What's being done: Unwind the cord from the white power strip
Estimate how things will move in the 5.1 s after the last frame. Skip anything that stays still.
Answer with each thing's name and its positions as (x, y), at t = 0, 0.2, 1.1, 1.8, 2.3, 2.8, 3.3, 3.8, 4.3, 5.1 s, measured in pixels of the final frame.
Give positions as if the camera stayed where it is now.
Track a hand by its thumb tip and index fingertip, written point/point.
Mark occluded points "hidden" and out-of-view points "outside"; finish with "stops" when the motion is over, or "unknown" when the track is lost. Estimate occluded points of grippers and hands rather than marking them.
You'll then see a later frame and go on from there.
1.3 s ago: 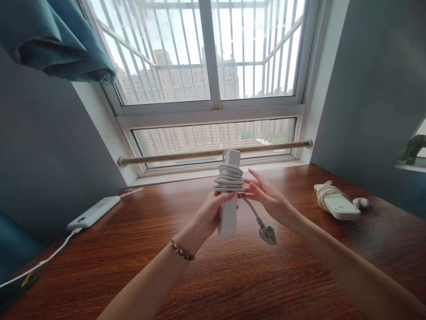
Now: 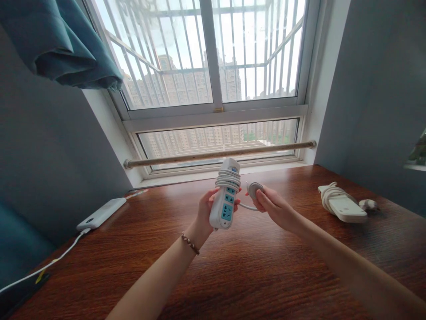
white power strip with blue sockets: (226, 195) (229, 200) (233, 203) (238, 208) (233, 203) (239, 209) (237, 210) (233, 198) (231, 192) (241, 206)
left hand: (220, 187)/(234, 187) (223, 185)/(240, 194) (226, 187)/(242, 194) (231, 204)/(248, 204) (231, 195)/(245, 197) (243, 207)/(250, 199) (242, 200)/(250, 205) (249, 204)/(244, 191) (239, 215)/(229, 181) (241, 218)/(246, 191)
right hand: (255, 191)/(249, 199) (249, 197)/(250, 200) (251, 202)/(244, 197) (266, 194)/(260, 191) (258, 204)/(262, 180) (249, 208)/(248, 184) (250, 203)/(253, 182) (243, 215)/(247, 183) (258, 198)/(251, 192) (257, 201)/(244, 203)

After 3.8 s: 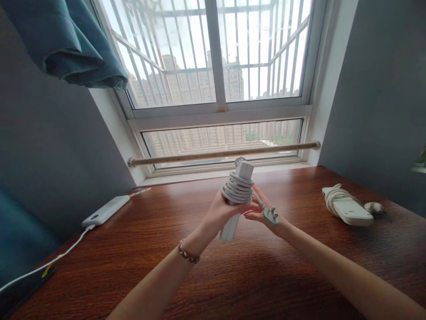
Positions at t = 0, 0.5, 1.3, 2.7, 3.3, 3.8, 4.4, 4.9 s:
white power strip with blue sockets: (236, 198) (235, 192) (244, 207) (235, 211) (231, 211) (231, 211) (231, 218) (234, 212)
left hand: (253, 204)/(248, 191) (243, 215)/(232, 181) (245, 218)/(250, 191) (236, 191)/(252, 202) (227, 184)/(248, 204) (220, 183)/(249, 205) (238, 212)/(249, 212) (244, 212)/(250, 206)
right hand: (247, 216)/(251, 184) (261, 198)/(254, 192) (261, 201)/(248, 204) (247, 209)/(250, 193) (257, 196)/(251, 183) (252, 201)/(258, 190) (254, 206)/(256, 189) (260, 207)/(248, 189)

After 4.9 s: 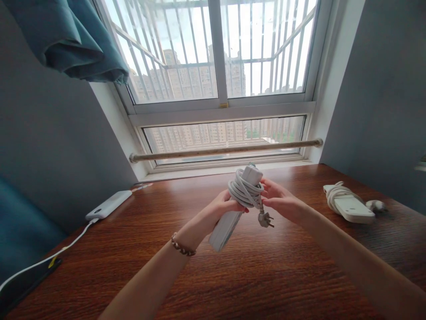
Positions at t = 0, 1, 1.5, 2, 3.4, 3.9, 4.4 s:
white power strip with blue sockets: (236, 207) (240, 209) (242, 211) (245, 210) (232, 217) (237, 229) (234, 224)
left hand: (246, 208)/(252, 201) (250, 203)/(255, 201) (248, 197)/(257, 195) (249, 193)/(261, 200) (240, 206)/(255, 207) (254, 216)/(261, 216) (248, 202)/(256, 204)
right hand: (261, 202)/(250, 185) (266, 194)/(255, 185) (264, 203)/(253, 201) (267, 187)/(261, 198) (260, 212)/(268, 213) (262, 191)/(265, 191) (262, 192)/(265, 182)

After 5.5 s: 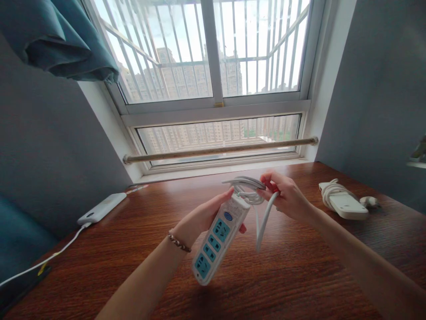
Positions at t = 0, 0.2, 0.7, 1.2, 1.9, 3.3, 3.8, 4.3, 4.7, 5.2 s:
white power strip with blue sockets: (220, 236) (216, 238) (214, 236) (217, 242) (221, 237) (177, 189) (138, 211) (191, 225) (208, 241) (216, 248)
left hand: (233, 190)/(247, 212) (232, 191)/(244, 212) (222, 180)/(237, 196) (231, 187)/(244, 199) (244, 205)/(249, 217) (139, 173)/(156, 162) (118, 158)/(145, 163) (186, 173)/(208, 173) (203, 182)/(224, 189) (211, 186)/(228, 202)
right hand: (259, 191)/(263, 188) (257, 192)/(262, 187) (300, 167)/(284, 174) (277, 176)/(275, 172) (261, 188)/(260, 188) (248, 228)/(246, 237) (281, 182)/(284, 190) (319, 153)/(321, 151) (273, 182)/(271, 181) (242, 206)/(243, 205)

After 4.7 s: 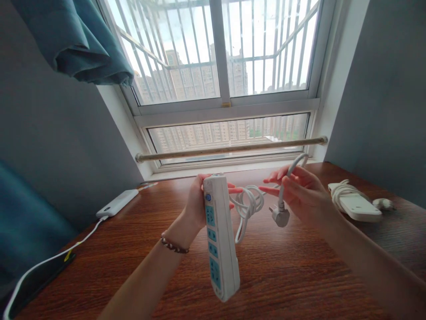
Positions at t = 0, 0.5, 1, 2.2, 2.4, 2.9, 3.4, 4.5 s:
white power strip with blue sockets: (220, 234) (227, 241) (221, 237) (227, 254) (217, 244) (214, 243) (226, 246) (194, 221)
left hand: (213, 179)/(234, 186) (221, 183)/(237, 198) (228, 189)/(239, 199) (236, 197)/(239, 207) (222, 185)/(224, 194) (213, 181)/(212, 187) (218, 187)/(219, 192) (193, 172)/(202, 172)
right hand: (283, 180)/(281, 178) (251, 203)/(252, 202) (271, 181)/(278, 182) (256, 220)/(267, 237) (278, 199)/(286, 207) (249, 211)/(245, 211) (248, 209)/(247, 202) (267, 185)/(263, 189)

